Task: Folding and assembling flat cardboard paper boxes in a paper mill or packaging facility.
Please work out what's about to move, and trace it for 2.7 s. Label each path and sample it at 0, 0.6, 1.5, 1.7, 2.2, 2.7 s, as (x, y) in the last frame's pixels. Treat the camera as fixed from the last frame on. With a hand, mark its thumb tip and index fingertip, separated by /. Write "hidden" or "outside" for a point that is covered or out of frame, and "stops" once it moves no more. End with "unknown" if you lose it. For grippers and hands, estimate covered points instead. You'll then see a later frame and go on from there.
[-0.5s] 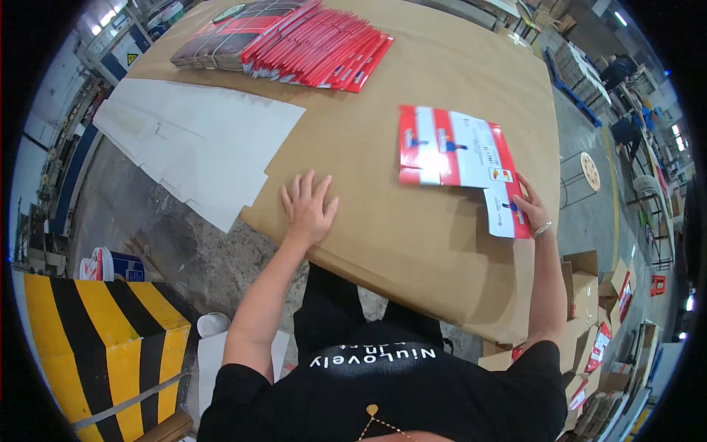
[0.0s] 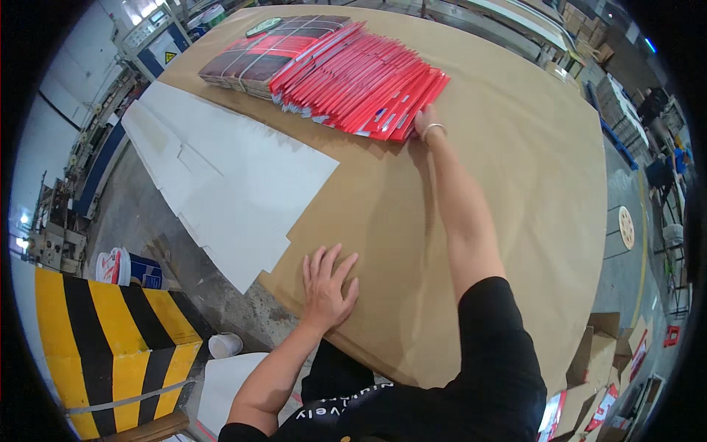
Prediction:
red and white flat cardboard box: (424, 102) (447, 101) stops
left hand: (364, 280)/(364, 253) (329, 274)/(314, 257) (339, 377)/(337, 373) (334, 363)/(331, 357) (351, 354)/(346, 345) (357, 262)/(364, 236)
right hand: (433, 111)/(440, 105) (440, 233)/(432, 226) (431, 299)/(422, 288) (435, 293)/(428, 283) (481, 241)/(489, 226) (470, 104)/(483, 100)

